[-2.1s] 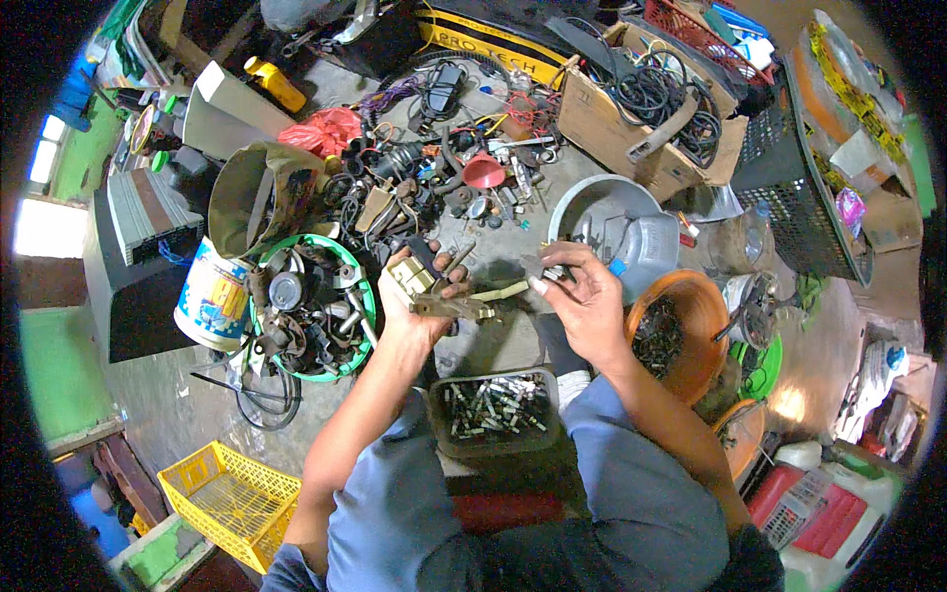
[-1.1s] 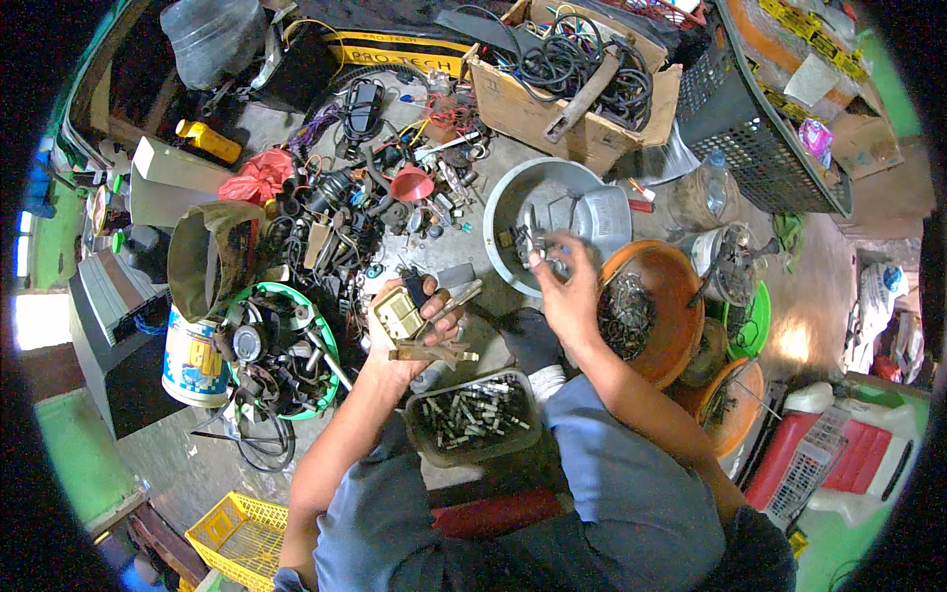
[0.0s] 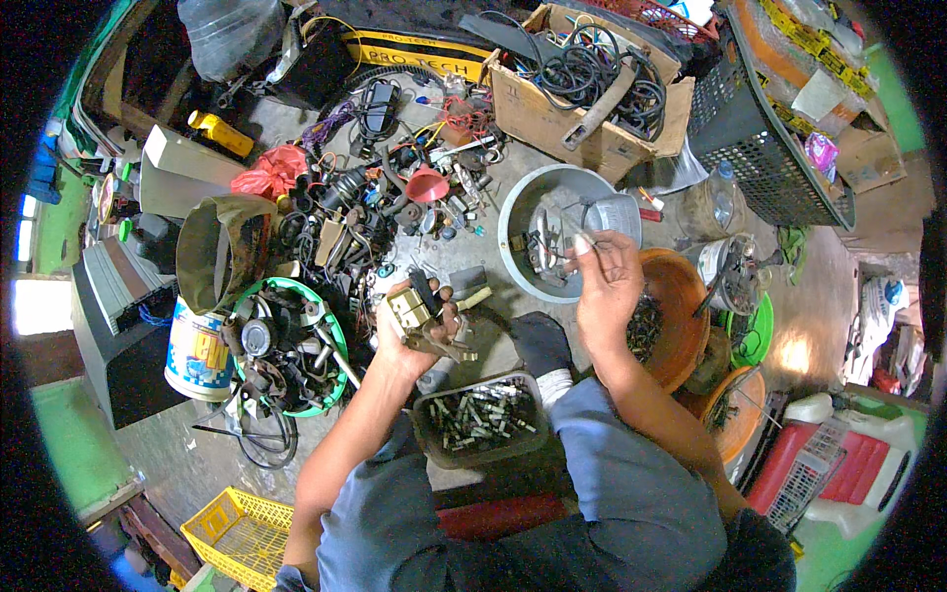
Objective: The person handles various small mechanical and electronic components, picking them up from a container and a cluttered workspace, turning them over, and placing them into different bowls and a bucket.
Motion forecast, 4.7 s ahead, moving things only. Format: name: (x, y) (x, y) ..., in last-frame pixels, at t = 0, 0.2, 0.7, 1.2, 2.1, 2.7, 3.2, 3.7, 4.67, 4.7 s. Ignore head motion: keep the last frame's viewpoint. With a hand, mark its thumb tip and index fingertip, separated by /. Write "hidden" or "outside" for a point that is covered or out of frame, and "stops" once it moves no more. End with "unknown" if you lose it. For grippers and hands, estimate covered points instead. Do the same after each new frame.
cream square plastic housing: (410, 309) (419, 310) (429, 314) (449, 336) (441, 330) (447, 335) (457, 337) (449, 337) (435, 314) (433, 313)
black rectangular plastic case: (423, 290) (434, 292) (443, 288) (479, 307) (478, 286) (480, 293) (488, 289) (486, 282) (535, 247) (535, 247)
thin metal rod: (579, 231) (583, 220) (537, 233) (537, 233) (537, 233) (537, 233) (537, 233) (537, 233) hidden hidden
left hand: (405, 280)/(431, 285) (415, 282)/(441, 287) (426, 276)/(453, 284) (464, 290)/(477, 312) (446, 278)/(467, 269) (459, 292)/(472, 283) (468, 295)/(477, 285) (462, 294)/(469, 274) (428, 285)/(451, 292) (427, 283)/(450, 291)
right hand: (580, 244)/(590, 238) (601, 242)/(602, 249) (543, 268)/(541, 256) (485, 309)/(479, 284) (495, 309)/(499, 282) (490, 308)/(493, 287) (505, 275)/(505, 289) (515, 275)/(517, 269) (552, 265)/(561, 253) (553, 268)/(561, 255)

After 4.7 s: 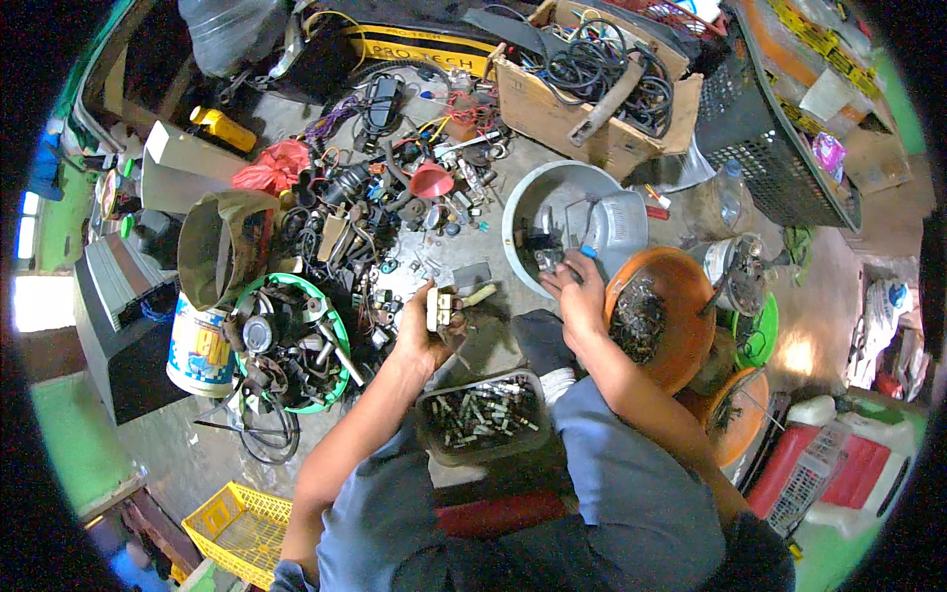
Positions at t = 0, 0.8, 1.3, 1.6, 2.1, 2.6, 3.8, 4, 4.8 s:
cream square plastic housing: (438, 309) (426, 280) (432, 280) (447, 274) (462, 281) (477, 293) (501, 287) stops
long brass-coloured metal latch: hidden (468, 301) (482, 281) (505, 274) (536, 256) (551, 238) stops
left hand: (432, 279)/(456, 287) (406, 265)/(431, 267) (414, 269)/(434, 263) (434, 272)/(442, 255) (451, 281)/(453, 266) (464, 288)/(474, 275) (484, 297)/(490, 289) (482, 295)/(486, 287) (484, 308)/(483, 279)
right hand: (559, 266)/(568, 253) (489, 317)/(484, 320) (497, 309)/(493, 299) (522, 290)/(526, 285) (549, 268)/(556, 260) (544, 267)/(549, 247) (513, 286)/(514, 267) (510, 291)/(510, 268) (510, 308)/(513, 282)

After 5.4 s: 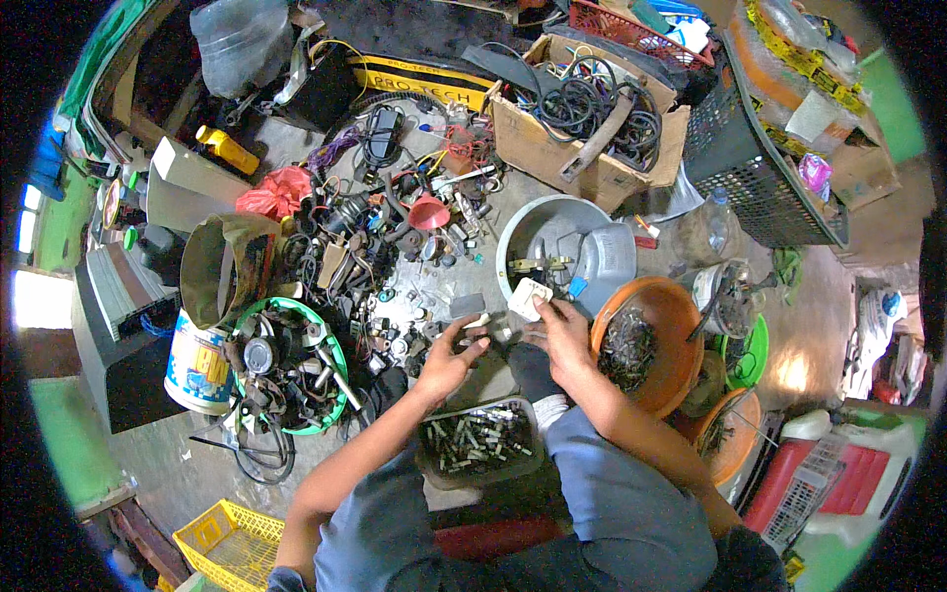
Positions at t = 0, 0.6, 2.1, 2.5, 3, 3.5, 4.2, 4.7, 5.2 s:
cream plastic strip: hidden (463, 328) (460, 338) (464, 331) (484, 316) (530, 278) (524, 253) stops
dark flat metal bracket: hidden hidden hidden hidden hidden hidden hidden (464, 338) (430, 348)
left hand: (485, 340)/(480, 319) (401, 322)/(396, 310) (445, 349)/(439, 332) (454, 347)/(446, 335) (474, 332)/(466, 320) (512, 290)/(500, 279) (460, 294)/(458, 274) (402, 356)/(398, 333) (436, 374)/(412, 355)
right hand: (537, 302)/(537, 301) (509, 325)/(504, 323) (479, 345)/(476, 333) (487, 338)/(486, 325) (504, 324)/(498, 317) (553, 286)/(557, 278) (556, 270)/(551, 261) (499, 321)/(495, 314) (456, 389)/(438, 355)

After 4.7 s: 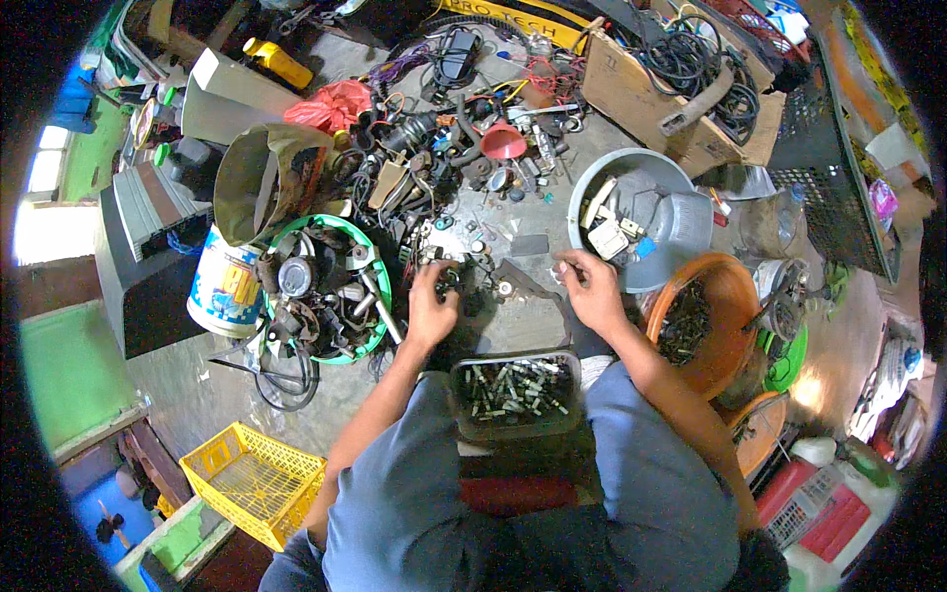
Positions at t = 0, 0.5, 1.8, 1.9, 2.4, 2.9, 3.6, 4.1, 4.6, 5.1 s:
dark flat metal bracket: (521, 280) (480, 286) (517, 291) (517, 290) (522, 284) (594, 249) (622, 254) hidden hidden hidden
left hand: (451, 290)/(450, 265) (483, 314)/(460, 291) (505, 320)/(498, 288) (505, 322)/(499, 290) (498, 301)/(494, 269) (566, 275)/(566, 232) (562, 292)/(567, 243) (483, 269)/(475, 239) (505, 287)/(504, 264) (498, 276)/(492, 273)
right hand: (561, 268)/(557, 260) (503, 333)/(489, 294) (534, 284)/(536, 267) (534, 288)/(536, 270) (541, 298)/(545, 281) (609, 255)/(615, 245) (624, 256)/(627, 240) (574, 278)/(571, 262) (537, 304)/(536, 273) (537, 289)/(537, 278)

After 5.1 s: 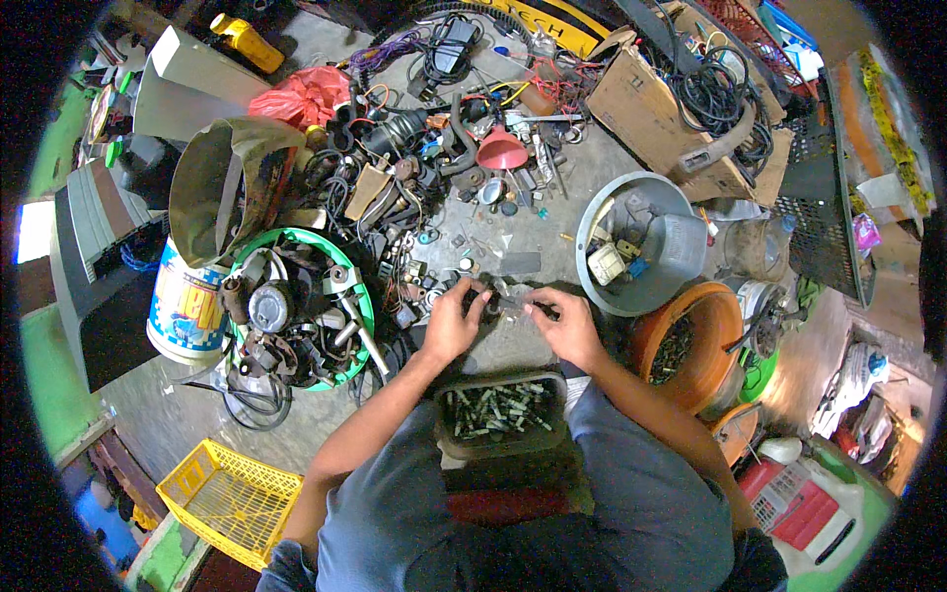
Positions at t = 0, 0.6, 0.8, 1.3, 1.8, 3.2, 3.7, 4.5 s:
small silver metal plate: (513, 299) (523, 299) (531, 295) (567, 307) (600, 277) hidden hidden hidden
small metal clip: hidden hidden hidden hidden hidden (495, 287) (494, 280) (540, 278)
left hand: (487, 296)/(480, 292) (497, 299)/(486, 275) (505, 303)/(493, 281) (533, 303)/(530, 288) (543, 304)/(536, 267) (438, 321)/(437, 298) (438, 318)/(437, 294) (478, 309)/(474, 276)
right hand: (528, 311)/(528, 298) (538, 324)/(535, 313) (543, 321)/(545, 300) (570, 308)/(566, 293) (605, 284)/(607, 271) (492, 299)/(485, 269) (491, 284)/(491, 268) (536, 289)/(533, 264)

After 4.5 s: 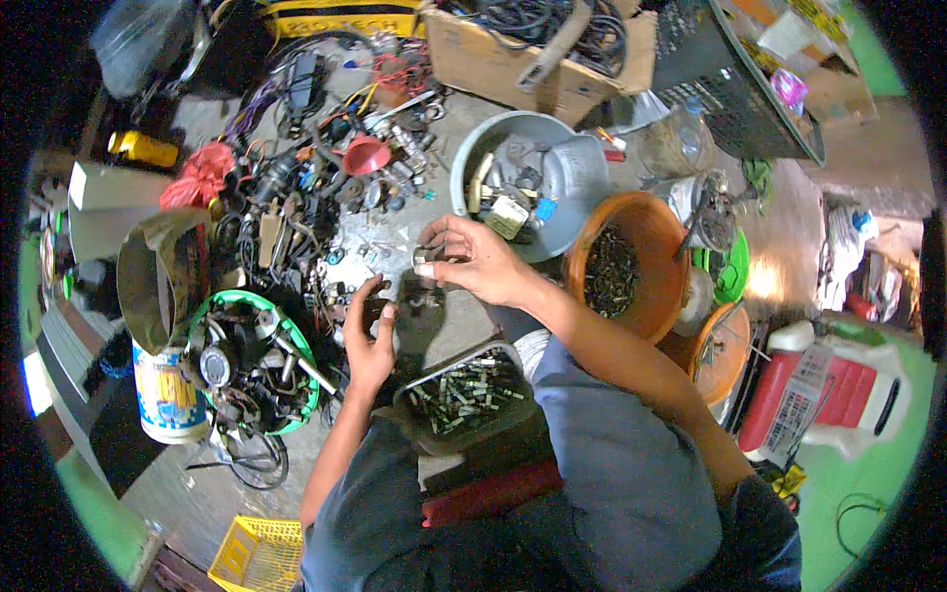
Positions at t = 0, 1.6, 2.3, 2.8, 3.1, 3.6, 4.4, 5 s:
small metal clip: (428, 256) (714, 288) hidden hidden hidden hidden hidden hidden
bunch of small metal scraps: (363, 266) (363, 266) (363, 266) (363, 266) (376, 298) (367, 298) (366, 291) (353, 289)
left hand: (391, 306)/(379, 277) (659, 359)/(684, 292) (389, 319)/(349, 279) (390, 350)/(372, 339) (373, 329)/(350, 328) (348, 323)/(337, 331) (346, 333)/(335, 327) (348, 323)/(337, 310)
right hand: (425, 267)/(420, 245) (708, 299)/(713, 280) (488, 311)/(487, 281) (435, 339)/(438, 305) (408, 338)/(410, 295) (376, 319)/(372, 264) (394, 253)/(386, 220) (366, 277)/(350, 251)

